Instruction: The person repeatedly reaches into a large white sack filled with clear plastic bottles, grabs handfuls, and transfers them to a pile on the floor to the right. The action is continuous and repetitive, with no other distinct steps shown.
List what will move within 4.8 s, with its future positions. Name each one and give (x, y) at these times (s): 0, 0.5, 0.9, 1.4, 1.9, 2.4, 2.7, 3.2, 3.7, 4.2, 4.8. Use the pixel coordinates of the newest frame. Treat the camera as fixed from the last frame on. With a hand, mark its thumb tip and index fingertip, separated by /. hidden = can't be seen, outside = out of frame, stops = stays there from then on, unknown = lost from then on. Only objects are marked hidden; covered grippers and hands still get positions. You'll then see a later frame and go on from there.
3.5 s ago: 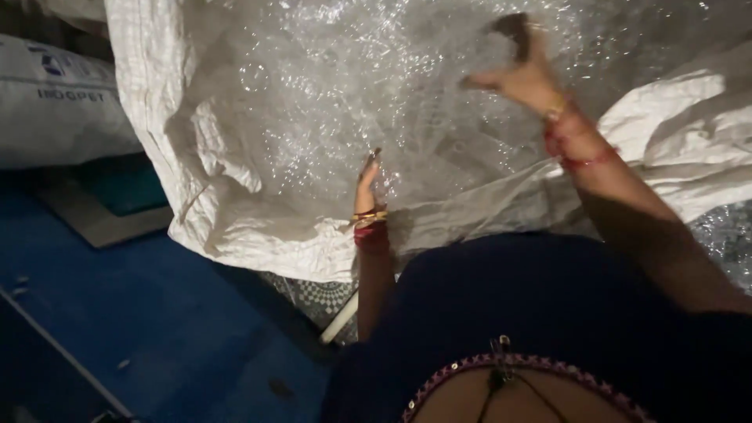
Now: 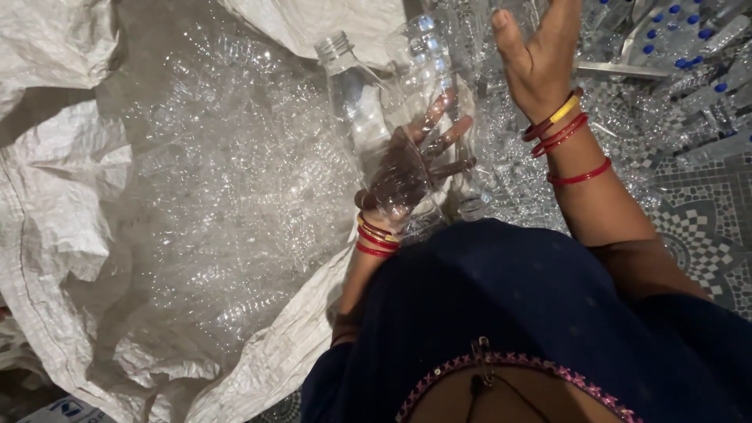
smooth clear plastic bottle: (371, 127) (381, 138) (377, 125) (372, 143) (480, 67) (483, 88) (483, 90) (496, 42) hidden hidden hidden
ribbed clear plastic bottle: (439, 108) (444, 118) (446, 112) (494, 90) hidden hidden hidden hidden hidden hidden hidden
left hand: (394, 127)/(431, 120) (391, 158)/(427, 120) (378, 160)/(438, 115) (334, 193)/(419, 135) (510, 148)/(471, 56) (503, 155)/(462, 78) (500, 161)/(472, 89) (518, 96)/(473, 15) (417, 121)/(369, 83) (360, 228)/(319, 226) (335, 250)/(319, 260)

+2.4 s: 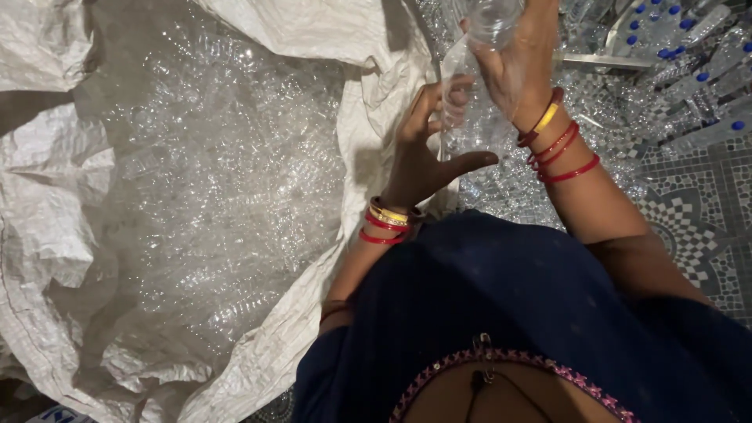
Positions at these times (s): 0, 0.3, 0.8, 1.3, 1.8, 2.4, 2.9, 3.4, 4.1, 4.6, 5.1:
smooth clear plastic bottle: (479, 88) (479, 91) (494, 42) hidden hidden hidden hidden hidden hidden hidden hidden
bunch of clear plastic bottles: hidden hidden hidden hidden hidden hidden hidden (301, 225) (404, 167) (406, 111) (408, 124)
clear plastic bottle: hidden hidden hidden hidden hidden hidden hidden (311, 165) (499, 98) outside hidden
left hand: (497, 158)/(458, 78) (495, 164)/(468, 89) (515, 99)/(471, 13) (412, 119)/(363, 78) (353, 223)/(312, 220) (328, 245)/(311, 254) (311, 261)/(285, 251) (303, 242)/(299, 236) (407, 231)/(396, 124) (437, 187)/(401, 65) (409, 200)/(425, 111)
right hand: (478, 42)/outside (498, 38)/outside unknown

